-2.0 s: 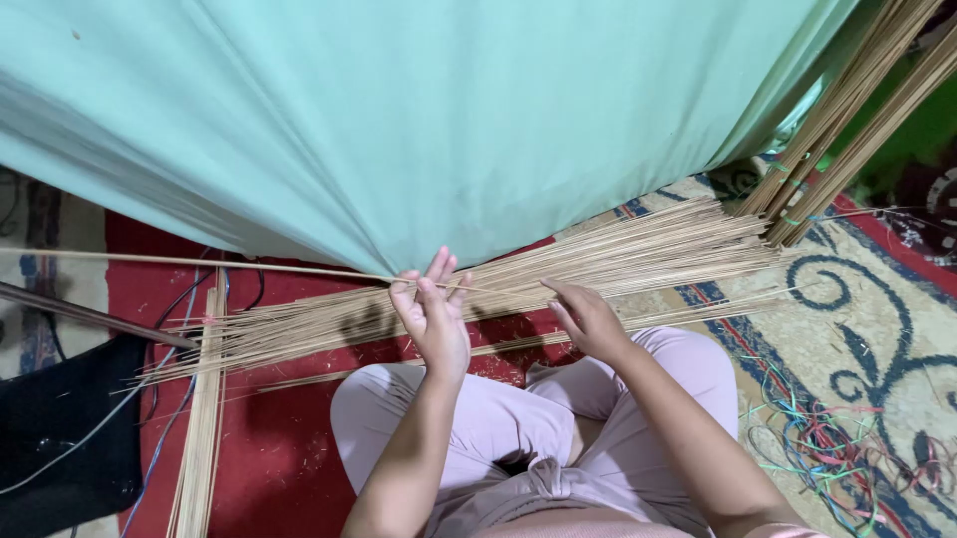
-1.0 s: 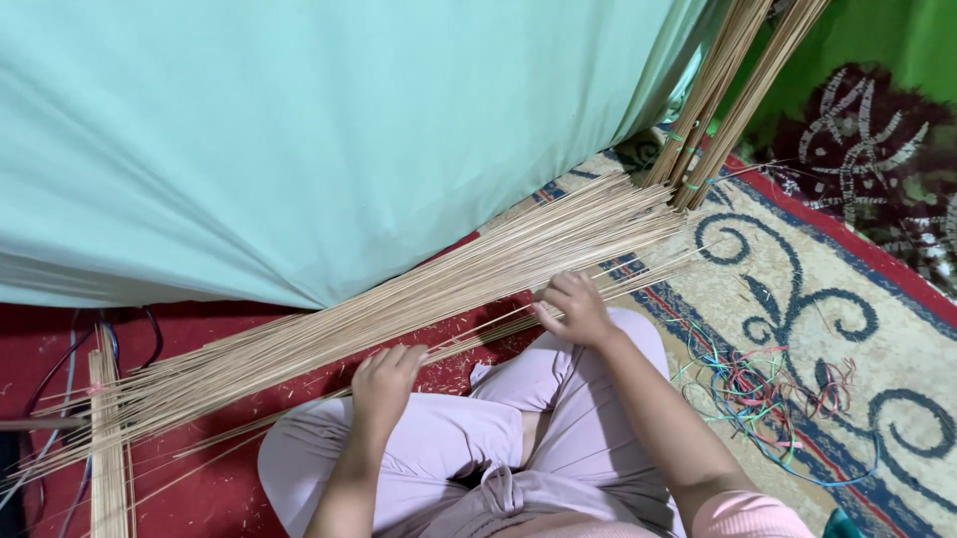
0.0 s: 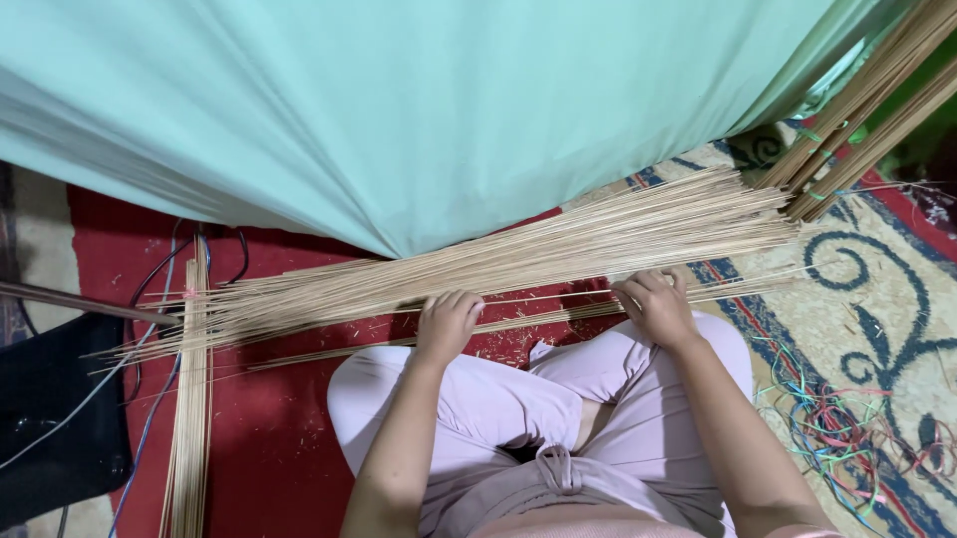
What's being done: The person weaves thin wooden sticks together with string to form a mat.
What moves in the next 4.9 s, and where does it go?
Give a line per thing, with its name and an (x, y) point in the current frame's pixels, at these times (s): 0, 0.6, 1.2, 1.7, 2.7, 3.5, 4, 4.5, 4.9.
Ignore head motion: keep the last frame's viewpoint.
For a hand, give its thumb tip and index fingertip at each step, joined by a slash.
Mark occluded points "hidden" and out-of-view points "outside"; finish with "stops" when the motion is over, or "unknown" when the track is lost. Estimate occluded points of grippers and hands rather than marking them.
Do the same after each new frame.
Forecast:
thin wooden stick: (426, 308) (433, 305) (435, 311) (435, 308) (435, 319) (449, 314) (450, 316) (462, 297) (474, 326)
left hand: (483, 305)/(480, 303) (485, 302)/(483, 299) (496, 305)/(495, 302) (496, 301)/(494, 300) (506, 311)/(508, 309) (503, 313)/(503, 311) (509, 320)/(513, 317) (388, 304)/(395, 299) (497, 334)/(502, 321)
right hand: (617, 294)/(617, 290) (605, 292)/(599, 286) (613, 292)/(607, 284) (609, 293)/(600, 286) (595, 310)/(578, 295) (585, 312)/(575, 304) (580, 319)/(570, 311) (601, 295)/(593, 288) (575, 319)/(557, 308)

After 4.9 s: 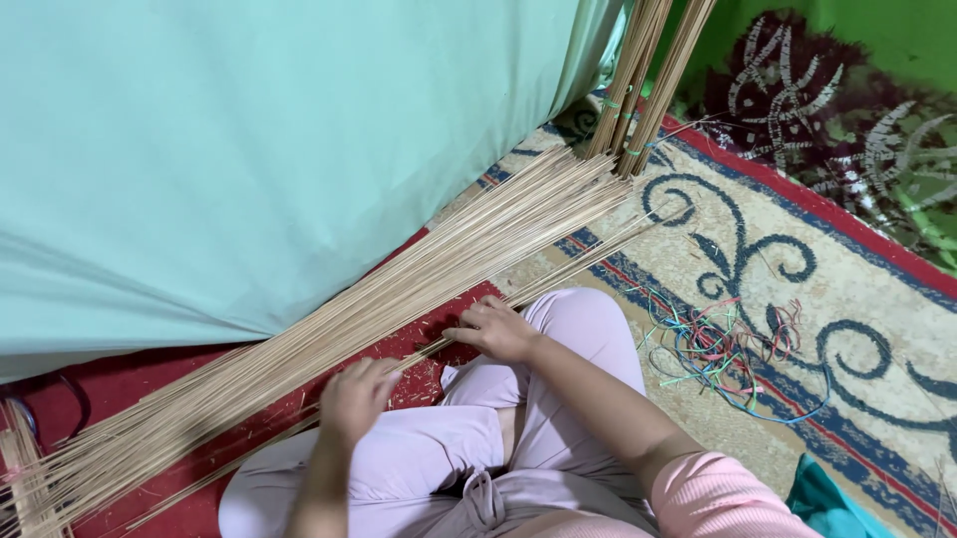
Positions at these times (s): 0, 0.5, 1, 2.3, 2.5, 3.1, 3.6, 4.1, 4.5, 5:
thin wooden stick: (366, 380) (357, 371) (350, 371) (350, 356) stops
left hand: (395, 378)/(396, 362) (385, 363)/(386, 355) (369, 369)/(372, 360) (361, 356)/(360, 351) (374, 355)/(368, 347) (369, 352)/(364, 351) (366, 353)/(361, 349) (365, 353)/(363, 352) (376, 354)/(369, 353) (381, 353)/(373, 355)
right hand: (465, 334)/(444, 331) (477, 317)/(453, 312) (472, 319)/(453, 315) (532, 269)/(531, 261) (527, 274)/(520, 265) (534, 268)/(531, 264) (537, 267)/(532, 256) (531, 270)/(528, 268) (528, 271)/(520, 270) (522, 280)/(516, 274)

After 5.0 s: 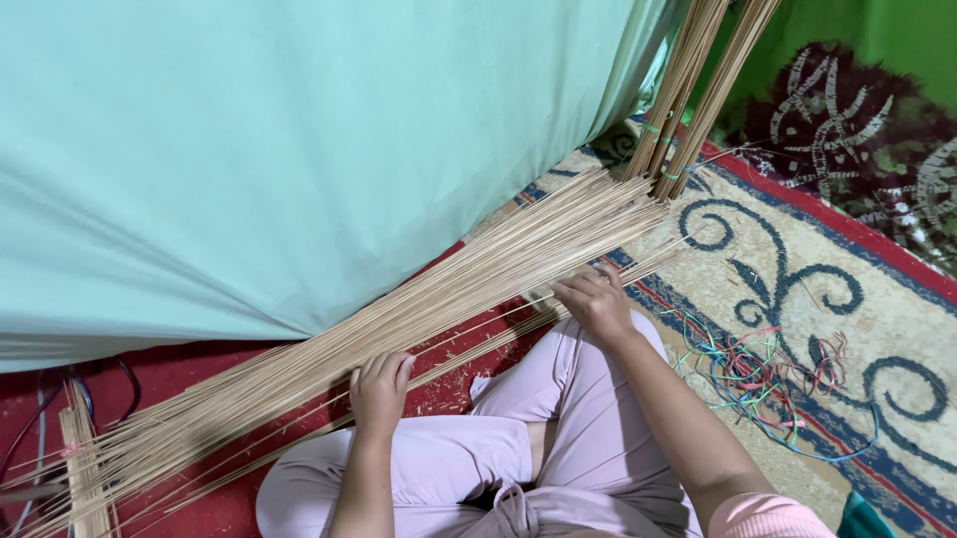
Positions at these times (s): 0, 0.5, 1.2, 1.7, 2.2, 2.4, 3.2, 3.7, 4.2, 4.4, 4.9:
thin wooden stick: (389, 363) (389, 372) (373, 376) (358, 386) (357, 383) (355, 387) (354, 385) (360, 393) stops
left hand: (416, 359)/(409, 361) (423, 362)/(418, 362) (418, 359)/(414, 356) (418, 359)/(414, 355) (414, 357)/(412, 355) (422, 360)/(422, 356) (415, 357)/(408, 360) (450, 361)/(435, 360) (433, 357)/(428, 362) (429, 357)/(423, 363) (435, 358)/(422, 369)
right hand: (557, 296)/(551, 290) (550, 300)/(547, 295) (548, 298)/(546, 295) (545, 302)/(542, 299) (545, 299)/(541, 295) (537, 312)/(531, 312) (540, 303)/(536, 298) (521, 323)/(516, 321) (510, 327)/(508, 323) stops

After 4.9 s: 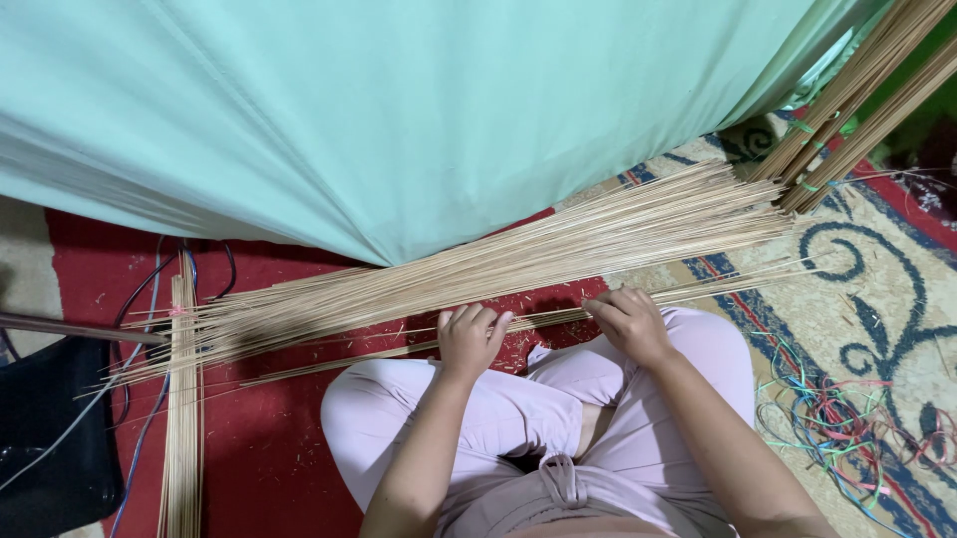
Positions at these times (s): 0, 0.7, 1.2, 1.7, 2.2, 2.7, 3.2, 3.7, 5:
thin wooden stick: (431, 330) (431, 328) (430, 328) (430, 332) (423, 309) (446, 314) (470, 318) (470, 299) hidden
left hand: (509, 317)/(493, 324) (499, 313)/(488, 325) (500, 317)/(495, 317) (509, 323)/(505, 322) (423, 304)/(420, 305) (445, 320)/(440, 321) (415, 329)/(418, 332) (429, 331)/(430, 337) (468, 291)/(461, 287)
right hand: (591, 308)/(588, 306) (600, 303)/(599, 301) (614, 296)/(608, 290) (594, 315)/(582, 306) (624, 290)/(610, 283) (575, 310)/(559, 296) (620, 295)/(617, 294) (614, 296)/(613, 293) (591, 262)/(593, 257)

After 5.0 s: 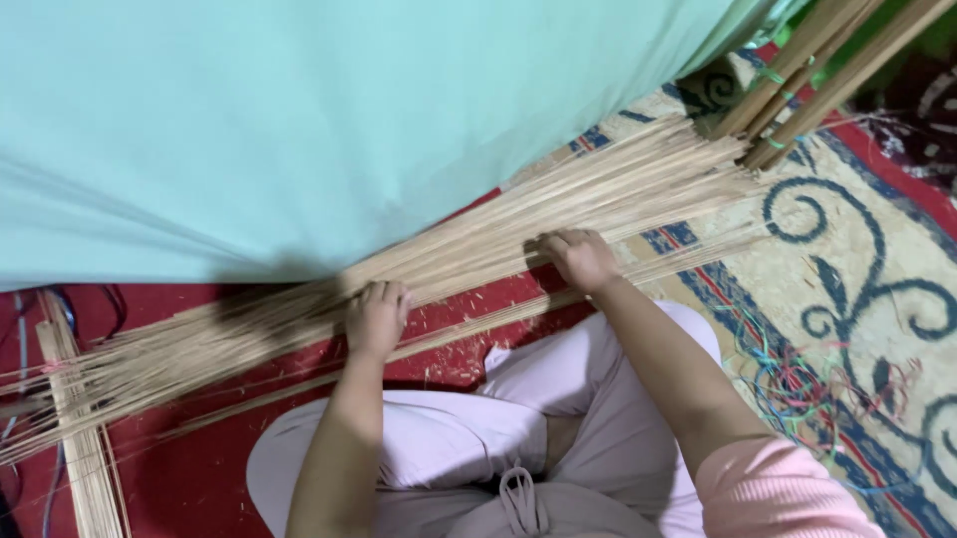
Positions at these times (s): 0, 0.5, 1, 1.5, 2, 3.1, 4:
thin wooden stick: (419, 287) (378, 335) (371, 373) (373, 371) (363, 369) (405, 361) (395, 367)
left hand: (407, 297)/(398, 293) (397, 337)/(393, 334) (422, 357)/(423, 349) (463, 347)/(449, 348) (455, 342)/(437, 344) (435, 350)/(426, 363) (445, 354)/(435, 354)
right hand: (543, 249)/(544, 242) (546, 284)/(539, 277) (523, 319)/(515, 307) (491, 344)/(484, 339) (543, 313)/(541, 306) (553, 321)/(553, 315) (549, 314)/(547, 307)

